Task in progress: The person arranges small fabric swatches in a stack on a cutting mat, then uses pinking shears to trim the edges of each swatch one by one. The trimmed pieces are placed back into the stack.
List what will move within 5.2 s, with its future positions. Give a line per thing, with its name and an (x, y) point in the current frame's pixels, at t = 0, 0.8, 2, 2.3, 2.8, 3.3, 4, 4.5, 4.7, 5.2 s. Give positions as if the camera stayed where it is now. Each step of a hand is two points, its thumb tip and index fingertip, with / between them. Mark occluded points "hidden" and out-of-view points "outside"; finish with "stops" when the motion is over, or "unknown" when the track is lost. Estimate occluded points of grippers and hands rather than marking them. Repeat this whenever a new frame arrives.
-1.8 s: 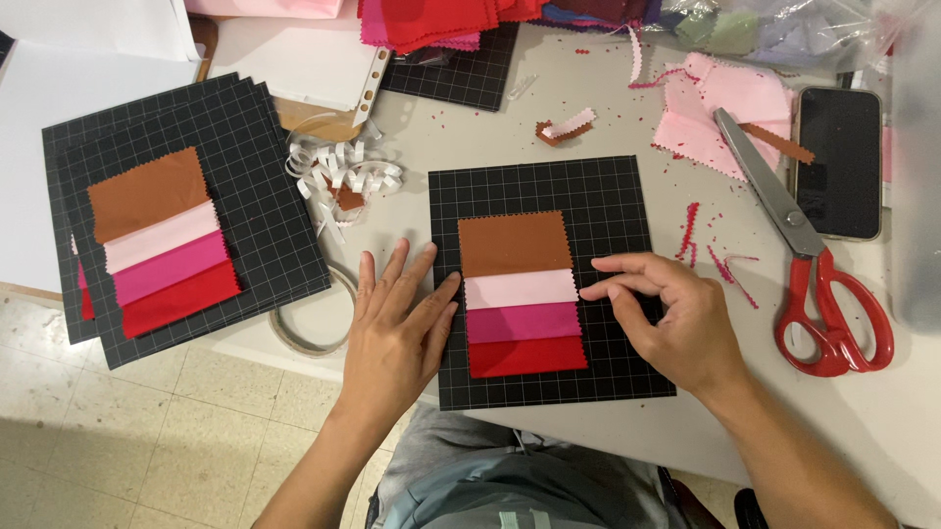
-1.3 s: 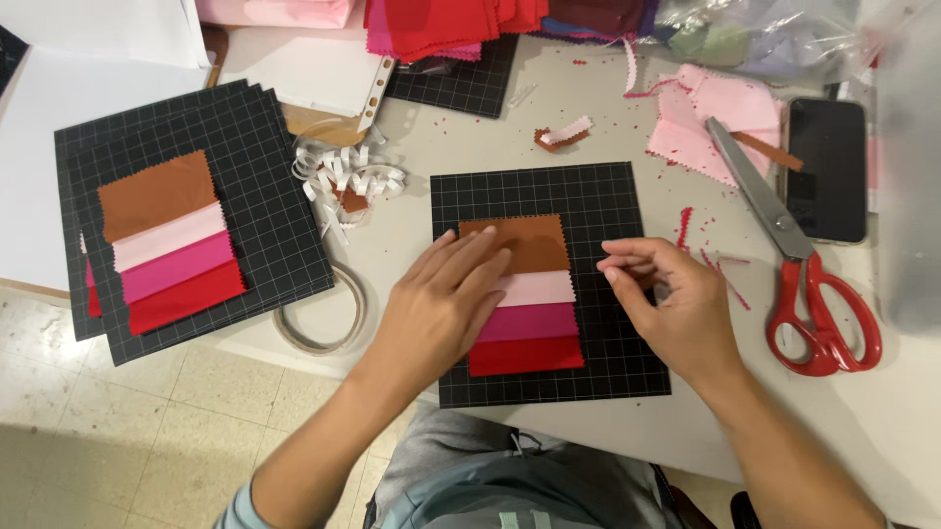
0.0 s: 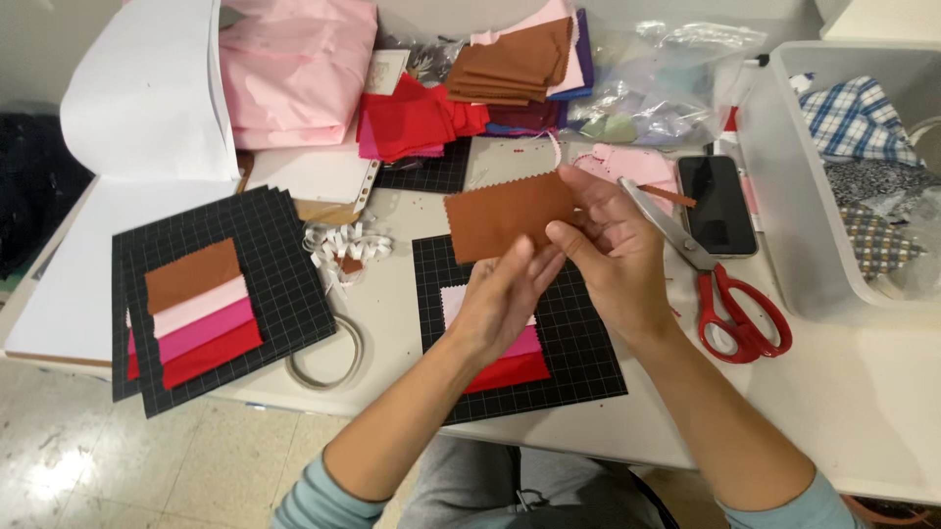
brown fabric swatch: (512, 216) (557, 140) (515, 63) (523, 72) (527, 76) stops
red-handled pinking shears: (704, 264) (700, 269) (599, 189) (598, 188) (596, 190) stops
left hand: (532, 238)/(552, 210) (583, 149)/(580, 125) (534, 54)/(536, 46) (546, 65)/(546, 58) (551, 70)/(544, 61) (554, 70)/(548, 74) stops
right hand: (551, 227)/(571, 165) (710, 330)/(725, 292) (608, 258)/(578, 226) (610, 261)/(572, 232) (606, 257)/(570, 239) (587, 258)/(572, 246) (590, 258)/(574, 254) (586, 259)/(573, 259) (575, 268)/(575, 260) (574, 265)/(574, 261)

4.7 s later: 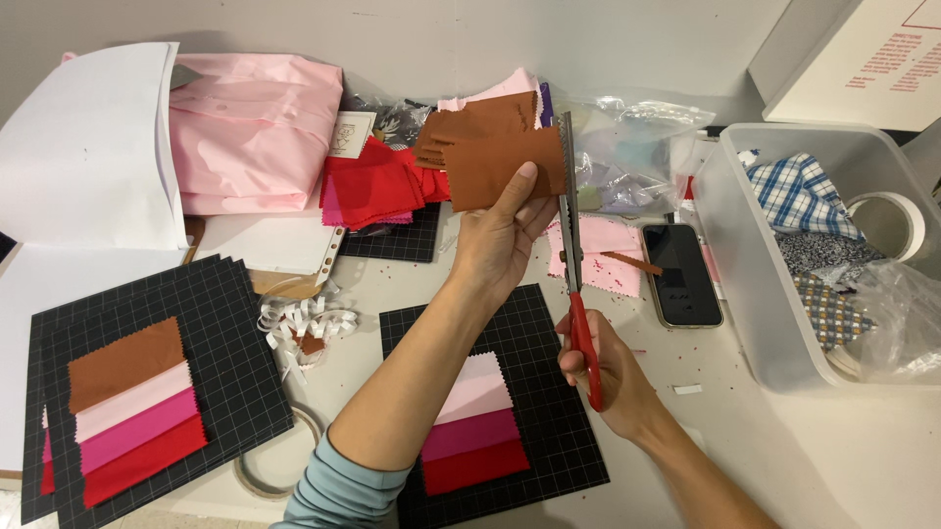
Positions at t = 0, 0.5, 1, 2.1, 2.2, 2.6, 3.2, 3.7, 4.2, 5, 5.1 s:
right hand: (559, 355)/(558, 344) (559, 353)/(557, 344) (558, 350)/(558, 342) (589, 356)/(554, 328) (591, 355)/(556, 328) (586, 351)/(559, 325) (572, 353)/(562, 333) (565, 350)/(563, 333) stops

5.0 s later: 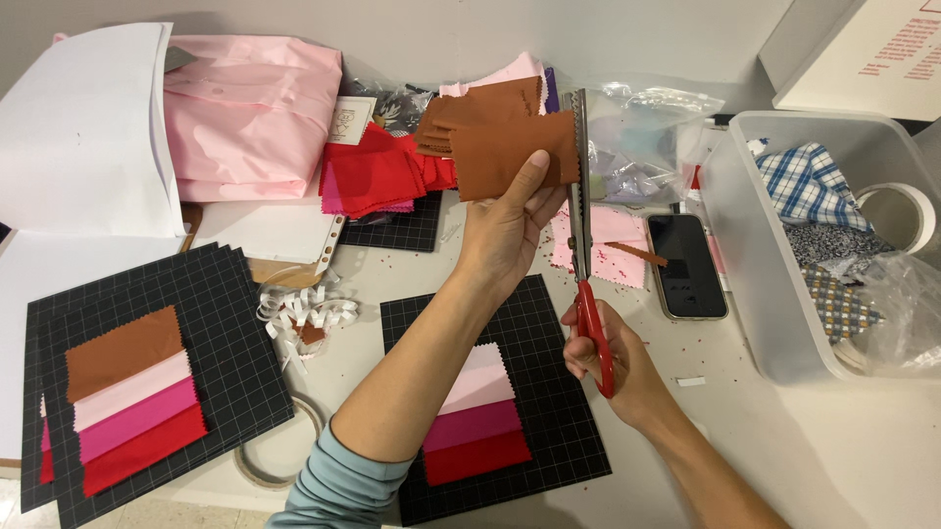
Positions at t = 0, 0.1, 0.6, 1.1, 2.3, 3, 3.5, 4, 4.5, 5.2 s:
right hand: (568, 342)/(566, 327) (564, 337)/(561, 329) (562, 343)/(563, 328) (569, 340)/(564, 322) (603, 361)/(557, 319) (600, 355)/(560, 322) (594, 352)/(562, 326) (584, 349)/(566, 326) (569, 343)/(564, 332) (560, 338)/(567, 337)

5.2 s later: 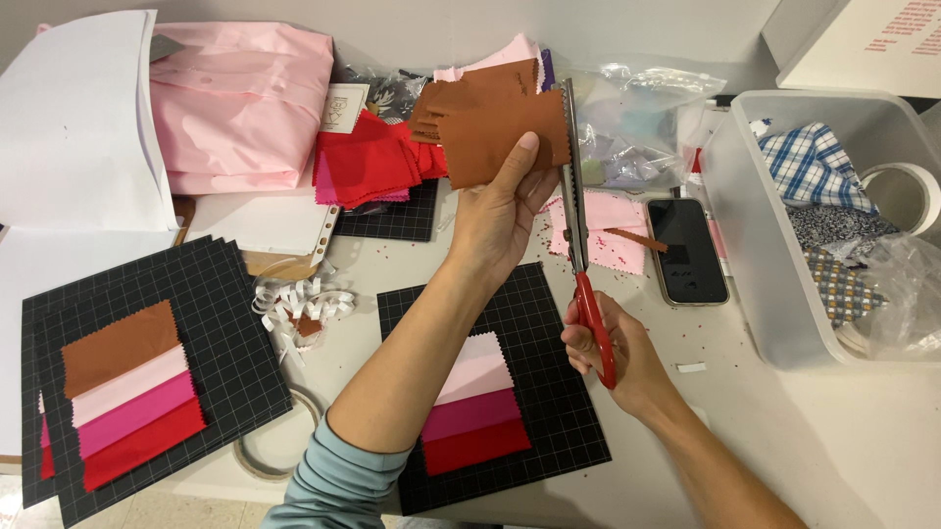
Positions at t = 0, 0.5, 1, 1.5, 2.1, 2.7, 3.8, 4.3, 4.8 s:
red-handled pinking shears: (578, 251) (574, 249) (600, 242) (589, 248) stops
left hand: (533, 132)/(523, 121) (531, 134)/(521, 120) (526, 135)/(520, 121) (540, 139)/(536, 125) (547, 140)/(544, 126) (543, 138)/(539, 126) (544, 137)/(537, 124) (542, 145)/(536, 132) (539, 134)/(534, 119)
right hand: (556, 327)/(564, 325) (557, 325)/(557, 318) (603, 318)/(566, 300) (587, 335)/(562, 302) (590, 342)/(563, 303) (584, 337)/(563, 311) (568, 331)/(567, 316) (562, 326)/(563, 319) (576, 327)/(561, 310)

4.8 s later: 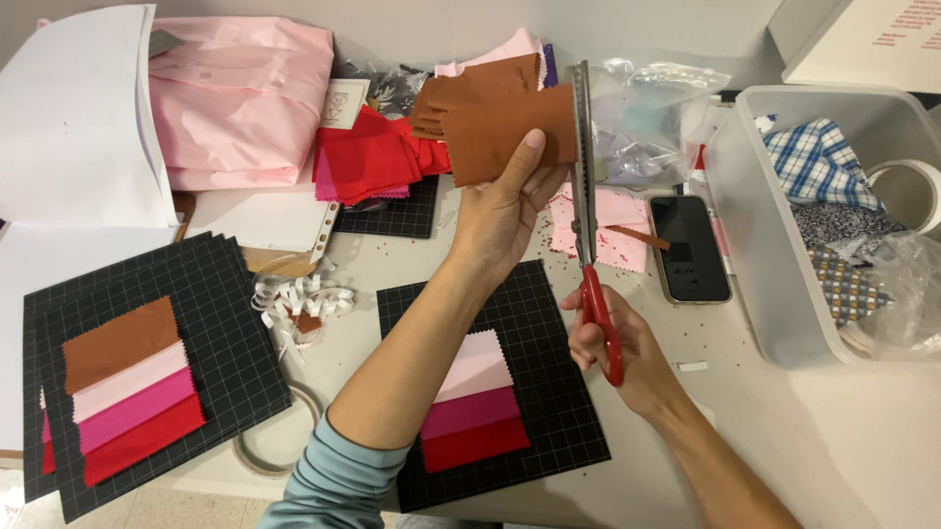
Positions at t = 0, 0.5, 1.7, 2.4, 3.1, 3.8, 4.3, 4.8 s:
brown fabric swatch: (510, 137) (512, 138) (448, 328) (445, 325) (444, 323) (447, 323) stops
red-handled pinking shears: (585, 244) (641, 213) (492, 265) (488, 261) (486, 262) (518, 257) stops
left hand: (539, 130)/(534, 115) (538, 138)/(538, 127) (422, 352)/(399, 298) (460, 381)/(461, 338) (461, 388)/(465, 339) (449, 374)/(475, 347) (455, 377)/(485, 351) (456, 375)/(494, 342)
right hand: (576, 326)/(562, 308) (624, 303)/(606, 263) (489, 335)/(505, 320) (486, 329)/(501, 318) (486, 329)/(499, 319) (517, 331)/(521, 310) (518, 325)/(526, 306) (520, 325)/(527, 305)

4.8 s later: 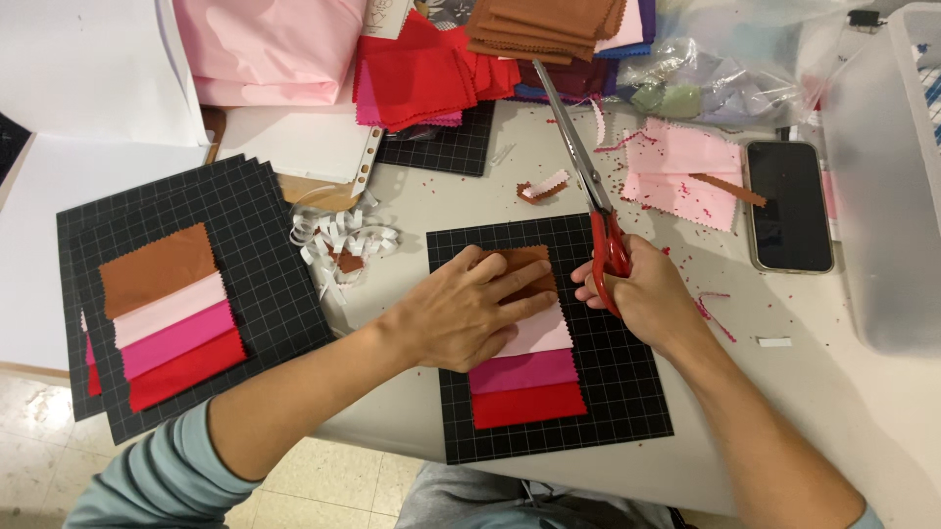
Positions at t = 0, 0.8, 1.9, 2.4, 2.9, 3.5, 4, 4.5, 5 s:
brown fabric swatch: (509, 270) (515, 258) (518, 264) (561, 316) stops
red-handled pinking shears: (598, 200) (600, 197) (601, 199) (608, 203) (609, 204) (611, 205) (621, 206) (728, 152) (780, 137)
light pink fabric swatch: (535, 332) (535, 332) (535, 332) (535, 332) (523, 332) (531, 311) (501, 270) (616, 226) (623, 211)
left hand: (511, 332)/(554, 299) (508, 336)/(553, 298) (508, 337)/(553, 293) (507, 338)/(517, 341) (529, 371)/(530, 351) (508, 328)/(513, 326) (493, 271)/(491, 266) (643, 253)/(625, 279) (648, 234)/(660, 197)
right hand: (586, 283)/(593, 259) (585, 278)/(593, 256) (584, 276)/(593, 260) (586, 278)/(595, 266) (586, 274)/(597, 265) (584, 273)/(595, 265) (591, 270)/(602, 262) (656, 231)/(673, 229) (676, 221)/(712, 194)

